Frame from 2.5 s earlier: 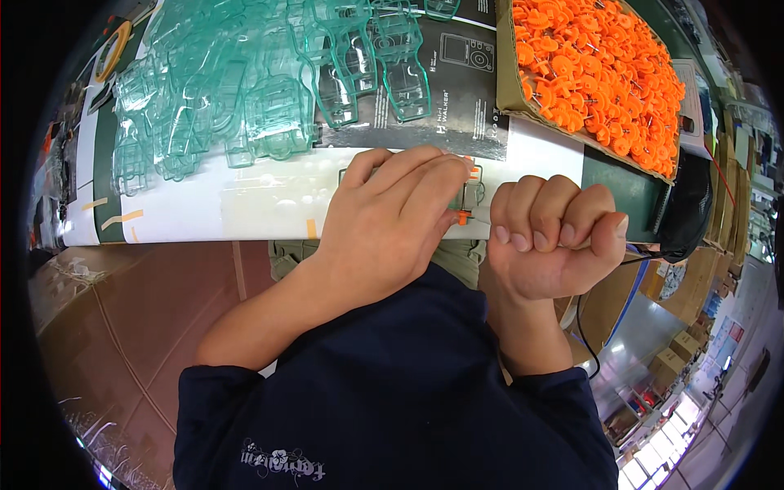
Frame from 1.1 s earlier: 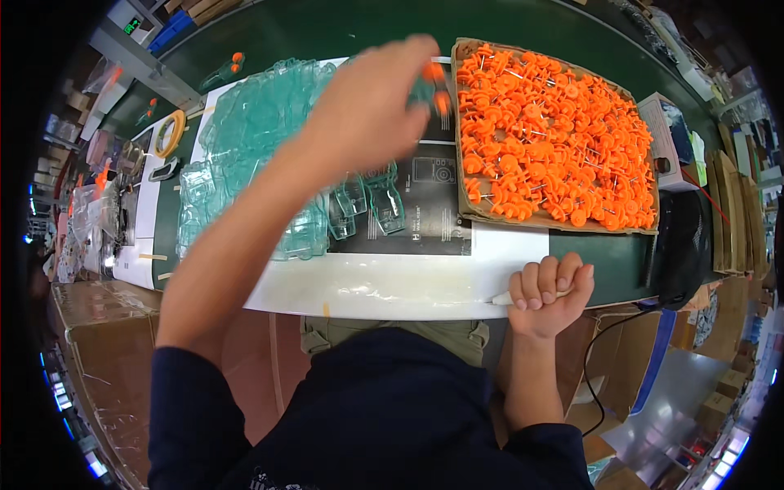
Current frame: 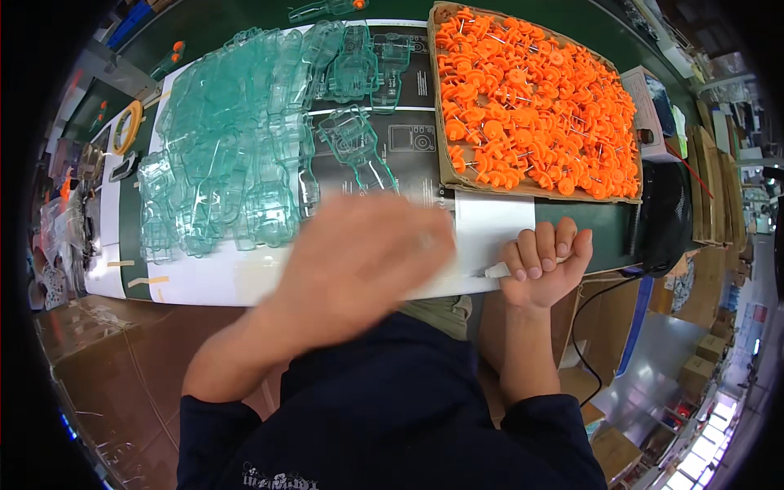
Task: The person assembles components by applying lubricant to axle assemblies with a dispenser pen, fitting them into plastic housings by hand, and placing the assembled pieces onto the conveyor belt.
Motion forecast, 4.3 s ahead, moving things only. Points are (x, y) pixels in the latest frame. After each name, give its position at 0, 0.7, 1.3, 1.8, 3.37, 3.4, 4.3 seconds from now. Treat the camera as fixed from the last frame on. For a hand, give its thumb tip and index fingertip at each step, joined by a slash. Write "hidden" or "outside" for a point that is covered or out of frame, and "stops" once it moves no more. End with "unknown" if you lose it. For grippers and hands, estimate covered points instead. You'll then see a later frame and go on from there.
white dispenser pen: (527, 263) (492, 167) (586, 179) (495, 312) (514, 271) (514, 271) (489, 246)
clear green plastic housing: (392, 245) (414, 269) (398, 245) (389, 257) stops
metal axle with orange wheels: hidden (474, 160) (527, 154) (443, 247) (429, 254) (429, 253) (432, 247)
left hand: (406, 248)/(433, 225) (419, 295)/(432, 285) (403, 269)/(421, 247) (424, 276)/(424, 212) (420, 273)/(439, 244) (420, 272)/(438, 242) (418, 267)/(434, 226)
right hand: (589, 228)/(568, 256) (482, 165)/(478, 155) (537, 168)/(534, 148) (450, 276)/(449, 275) (610, 242)/(561, 291) (609, 242)/(561, 290) (568, 218)/(517, 258)

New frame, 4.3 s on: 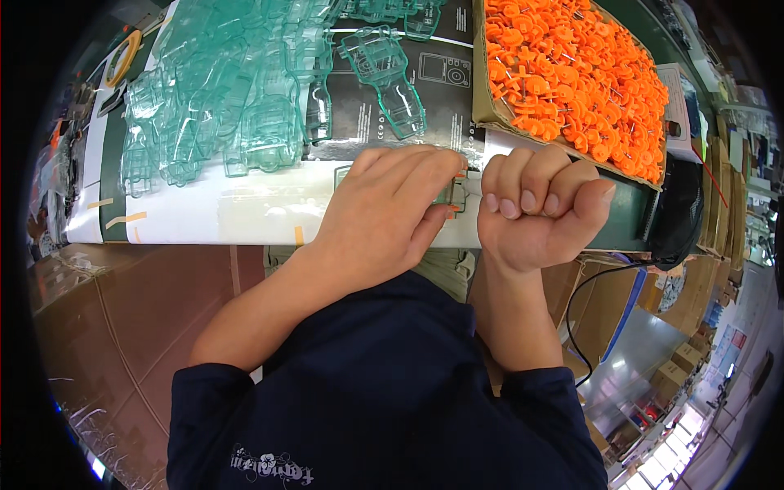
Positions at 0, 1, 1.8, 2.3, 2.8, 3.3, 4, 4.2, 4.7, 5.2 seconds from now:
white dispenser pen: (527, 194) (526, 187) (512, 176) (528, 218) (503, 213) (543, 226) (538, 233) (535, 232) (561, 110) (531, 61)
clear green plastic housing: (404, 190) (403, 189) (404, 191) (405, 193) (405, 195) (413, 174) outside stops
metal axle with orange wheels: (454, 190) (452, 188) (452, 194) (453, 195) (455, 198) (443, 78) outside stops
clear green plastic housing: (385, 77) (385, 77) (385, 77) (385, 77) (385, 77) (385, 77) (376, 66) (411, 142) (423, 174) (412, 216)
left hand: (433, 211)/(461, 165) (435, 212)/(462, 166) (436, 215)/(457, 163) (440, 214)/(454, 171) (442, 215)/(452, 179) (444, 186)/(480, 150) (385, 135)/(433, 124) (403, 191)/(455, 147) (433, 216)/(456, 177) (423, 256)/(443, 228)
right hand: (616, 177)/(556, 212) (618, 175)/(558, 209) (577, 117)/(531, 174) (616, 198)/(562, 234) (574, 198)/(516, 238) (608, 192)/(587, 224) (589, 191)/(564, 225) (590, 193)/(565, 225) (541, 93)/(542, 95) (516, 61)/(517, 50)

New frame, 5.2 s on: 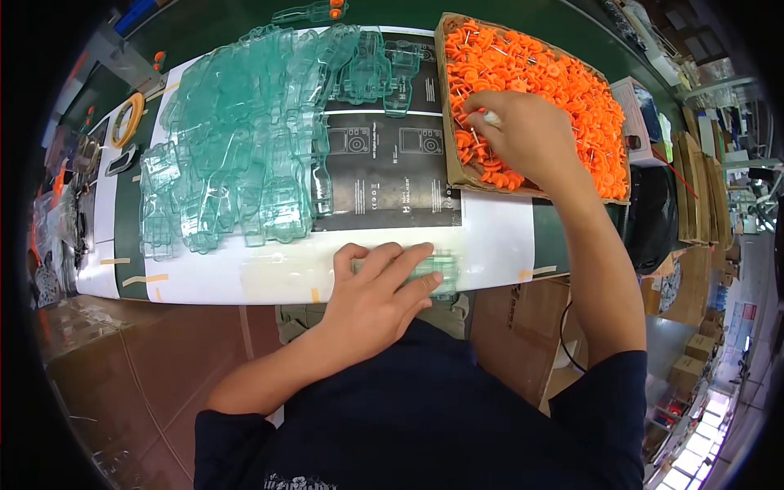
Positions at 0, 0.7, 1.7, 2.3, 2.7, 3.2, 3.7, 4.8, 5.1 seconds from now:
white dispenser pen: (492, 120) (514, 246) (522, 262) (504, 259) (498, 262) (498, 252) (494, 242) (500, 272) (489, 270)
clear green plastic housing: (407, 272) (414, 259) (402, 256) stops
metal axle with orange wheels: (472, 120) (456, 255) (442, 260) stops
left hand: (420, 304)/(434, 279) (445, 280)/(453, 227) (430, 280)/(443, 245) (432, 274)/(443, 236) (431, 274)/(441, 239) (432, 274)/(441, 240) (427, 274)/(440, 231) (428, 273)/(439, 238) (431, 274)/(438, 239)
right hand: (480, 123)/(480, 111) (461, 240)/(468, 219) (605, 213)/(572, 260) (575, 210)/(538, 250) (560, 215)/(524, 257) (575, 218)/(529, 252) (562, 200)/(520, 236) (573, 238)/(529, 267) (556, 246)/(512, 270)

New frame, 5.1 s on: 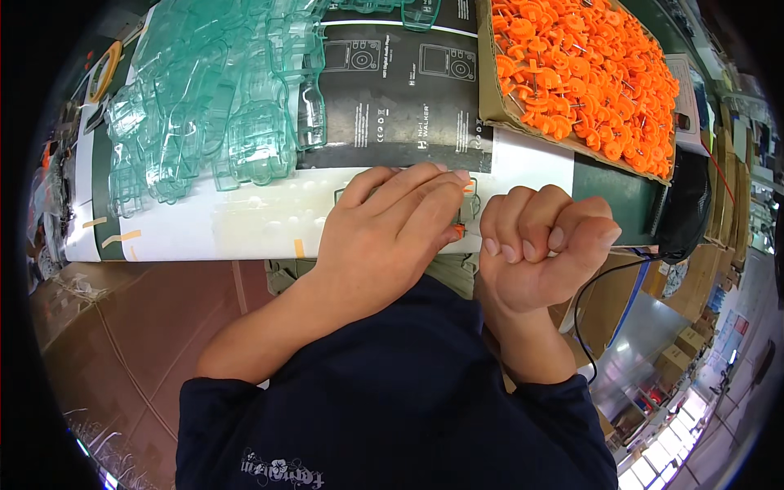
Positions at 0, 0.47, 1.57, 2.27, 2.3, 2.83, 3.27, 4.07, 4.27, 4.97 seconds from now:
white dispenser pen: (530, 239) (533, 215) (572, 219) (537, 186) (535, 184) (499, 237) (543, 230) (536, 233) (533, 232) (571, 93)
clear green plastic housing: (410, 205) (409, 213) (437, 200) (428, 194) (428, 194) (421, 216) (447, 128) hidden hidden hidden
metal axle with orange wheels: (461, 209) (460, 217) (480, 203) (472, 199) (472, 198) (468, 219) (521, 132) hidden hidden hidden
clear green plastic housing: hidden hidden hidden hidden hidden outside outside outside outside (376, 210)
left hand: (448, 227)/(462, 185) (445, 228)/(462, 182) (430, 235)/(439, 181) (434, 237)/(441, 187) (434, 236)/(442, 186) (432, 233)/(442, 175) (437, 169)/(452, 97) outside outside (399, 241)/(424, 207)
right hand: (622, 226)/(558, 242) (587, 156)/(559, 198) (639, 179)/(610, 217) (589, 124)/(570, 186) (585, 122)/(567, 185) (473, 219)/(480, 195) (506, 225)/(511, 190) (508, 216)/(509, 201) (511, 215)/(509, 204) (554, 84)/(558, 84)

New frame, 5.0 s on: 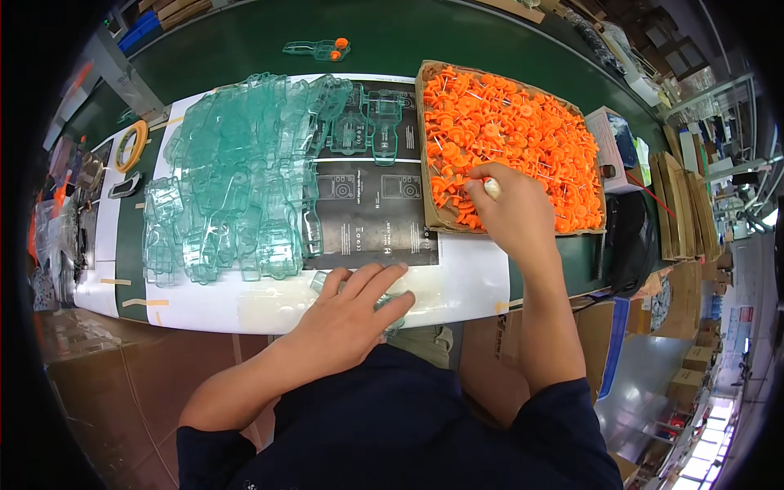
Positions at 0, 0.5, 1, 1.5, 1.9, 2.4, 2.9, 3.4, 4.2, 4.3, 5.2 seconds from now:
white dispenser pen: (492, 189) (518, 188) (560, 244) (570, 269) (485, 329) (502, 309) (494, 297) (482, 306) (472, 279) stops
clear green plastic housing: (358, 300) (359, 277) (375, 298) (370, 268) (388, 298) (388, 298) (388, 298) (388, 298) (382, 298) stops
metal axle with orange wheels: hidden (484, 185) (522, 216) (557, 215) (432, 290) (416, 295) (418, 300) (420, 305) (417, 294) stops
left hand: (377, 321)/(391, 295) (382, 308)/(391, 277) (387, 322)/(398, 291) (349, 272)/(351, 245) (414, 316)/(412, 265) (403, 321)/(410, 268) unknown
right hand: (478, 186)/(483, 183) (488, 182)/(488, 181) (544, 207)/(540, 198) (579, 227)/(580, 206) (446, 311)/(456, 299) (509, 296)/(492, 313) (586, 269)/(544, 317) (564, 259)/(528, 303) (537, 240)/(502, 281) (535, 238)/(499, 279) (526, 233)/(499, 276)

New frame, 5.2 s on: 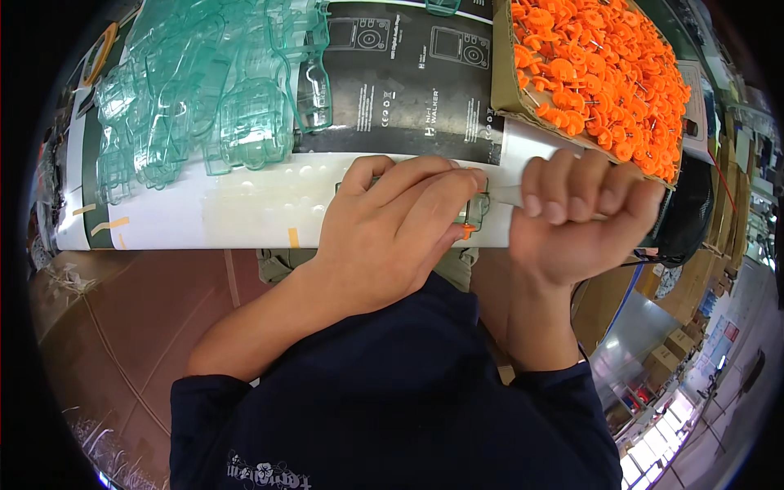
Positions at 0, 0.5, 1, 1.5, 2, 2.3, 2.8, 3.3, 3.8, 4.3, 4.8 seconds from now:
white dispenser pen: (557, 202) (532, 197) (551, 205) (545, 196) (543, 193) (531, 193) (545, 239) (534, 243) (551, 233) stops
clear green plastic housing: (416, 202) (418, 202) (418, 202) (417, 201) (416, 200) (417, 200) (421, 199) (418, 194) (436, 107) hidden hidden
metal axle with orange wheels: (469, 208) (471, 209) (471, 208) (471, 207) (470, 205) (470, 205) (473, 206) (472, 203) (512, 116) hidden hidden
clear green plastic housing: (312, 83) (312, 83) (312, 83) (312, 83) (312, 83) (312, 83) (312, 83) (312, 83) (312, 83) (312, 83) (379, 84)
right hand: (645, 168)/(598, 214) (623, 170)/(593, 201) (653, 184)/(591, 221) (650, 160)/(589, 206) (640, 147)/(582, 200) (617, 133)/(564, 190) (648, 230)/(583, 258) (628, 254)/(559, 264) (614, 195)/(594, 227) (610, 200)/(583, 232) (612, 200)/(583, 229)

